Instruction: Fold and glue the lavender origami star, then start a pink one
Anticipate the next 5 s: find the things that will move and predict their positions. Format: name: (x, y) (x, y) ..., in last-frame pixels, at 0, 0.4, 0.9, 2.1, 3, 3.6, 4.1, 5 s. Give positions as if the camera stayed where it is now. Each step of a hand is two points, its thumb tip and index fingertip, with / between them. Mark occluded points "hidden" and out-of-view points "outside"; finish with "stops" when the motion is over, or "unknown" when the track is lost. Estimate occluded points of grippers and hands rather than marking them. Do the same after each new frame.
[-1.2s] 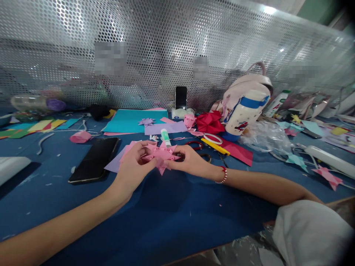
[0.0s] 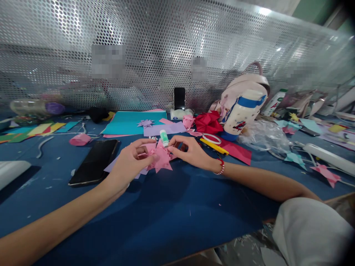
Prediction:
white and green glue stick: (164, 137) (164, 137) (164, 137) (166, 143) (164, 180) (161, 183) (162, 186) (161, 183)
pink four-pointed origami star: (159, 160) (160, 159) (162, 159) (167, 201) stops
pink four-pointed origami star: (160, 156) (161, 155) (165, 155) hidden (190, 138) stops
left hand: (161, 155)/(156, 142) (162, 156)/(156, 145) (153, 152)/(155, 152) (157, 183)/(164, 184) (150, 203)/(159, 205) (152, 203)/(161, 204) (151, 205)/(162, 203) (150, 203)/(158, 206)
right hand: (167, 151)/(170, 152) (168, 146)/(172, 150) (169, 145)/(172, 146) (166, 137)/(160, 143) (160, 192)/(165, 184) (158, 203)/(162, 192) (162, 202)/(166, 193) (159, 196)/(168, 186)

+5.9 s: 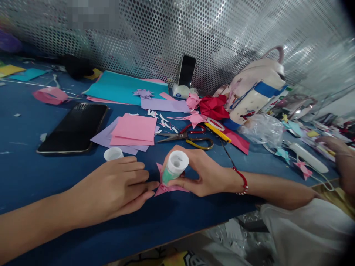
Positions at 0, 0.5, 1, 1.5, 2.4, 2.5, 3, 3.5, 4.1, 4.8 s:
white and green glue stick: (174, 168) (178, 173) (181, 166) (185, 164) (175, 155) (175, 154) (180, 155) (188, 164) (183, 171) (188, 168)
left hand: (153, 186)/(155, 188) (155, 183)/(161, 183) (153, 183)/(154, 186) (153, 183)/(156, 184) (154, 183)/(152, 188) (154, 183)/(154, 187) (152, 183)/(156, 185) (153, 182)/(157, 187) (150, 182)/(153, 188) (154, 181)/(154, 188)
right hand: (163, 189)/(167, 174) (165, 197)/(171, 180) (170, 183)/(175, 171) (174, 179)/(179, 169) (161, 167)/(170, 153) (161, 167)/(171, 153) (168, 166)/(176, 154) (176, 178)/(184, 166) (171, 193)/(177, 174) (178, 184)/(181, 172)

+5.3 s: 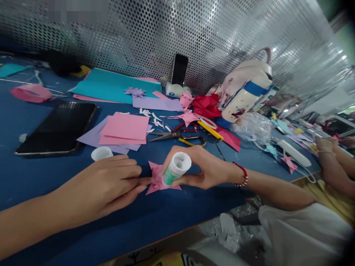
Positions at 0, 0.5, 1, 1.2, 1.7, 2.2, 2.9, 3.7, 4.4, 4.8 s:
white and green glue stick: (176, 168) (173, 169) (183, 155) (195, 148) (198, 139) (175, 153) (167, 153) (166, 154) (167, 163) (174, 161)
left hand: (143, 180)/(145, 186) (143, 180)/(143, 187) (140, 181)/(146, 185) (143, 180)/(148, 185) (138, 181)/(152, 181) (139, 183)/(152, 182) (141, 184)/(149, 186) (138, 184)/(149, 186) (135, 182)/(150, 181) (142, 184)/(153, 181)
right hand: (169, 189)/(168, 176) (164, 187)/(165, 173) (177, 171)/(175, 159) (190, 157)/(189, 146) (196, 147)/(197, 134) (166, 166)/(170, 152) (160, 165)/(163, 150) (155, 170)/(163, 155) (157, 180)/(162, 168) (164, 177)/(170, 161)

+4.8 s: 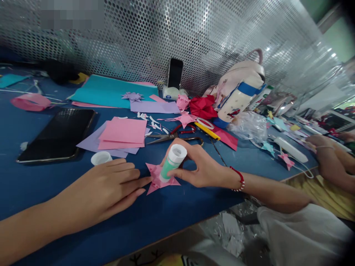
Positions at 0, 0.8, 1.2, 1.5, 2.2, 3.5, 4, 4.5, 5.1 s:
white and green glue stick: (172, 163) (214, 143) (222, 144) (231, 148) (219, 142) stops
pink four-pointed origami star: (185, 119) (185, 119) (185, 119) (185, 119) (187, 118) (167, 179) (165, 172) stops
left hand: (141, 185)/(152, 183) (135, 183)/(152, 182) (134, 172)/(141, 182) (152, 151)/(152, 158) (179, 119)/(180, 119) (132, 200)/(150, 198) unknown
right hand: (162, 178)/(168, 162) (215, 147)/(217, 140) (223, 138)/(217, 144) (231, 149)/(219, 145) (213, 150)/(210, 141) (174, 177)/(181, 161) (174, 172)/(180, 165) (174, 169)/(180, 174) (174, 165)/(179, 170)

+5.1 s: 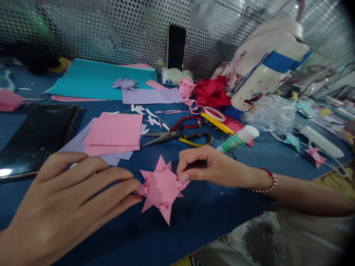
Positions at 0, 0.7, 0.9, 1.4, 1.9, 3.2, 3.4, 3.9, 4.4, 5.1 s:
pink four-pointed origami star: (163, 188) (161, 187) (160, 186) (161, 185) (160, 184) (164, 184) (164, 184) (164, 185) (163, 184) (155, 186)
left hand: (125, 190)/(135, 190) (96, 208)/(136, 199) (94, 205)/(138, 196) (113, 202)/(142, 200) (123, 204)/(143, 198) (158, 211)/(162, 189) (159, 213)/(162, 189) (155, 229)/(160, 195) (142, 215)/(158, 197) (126, 203)/(143, 201)
right hand: (174, 182)/(182, 183) (172, 180)/(178, 184) (172, 179)/(178, 183) (173, 177)/(180, 181) (172, 178)/(180, 180) (169, 173)/(167, 172) (168, 171)/(167, 172) (168, 170)/(168, 172) (171, 184)/(168, 183) (163, 212)/(159, 199)

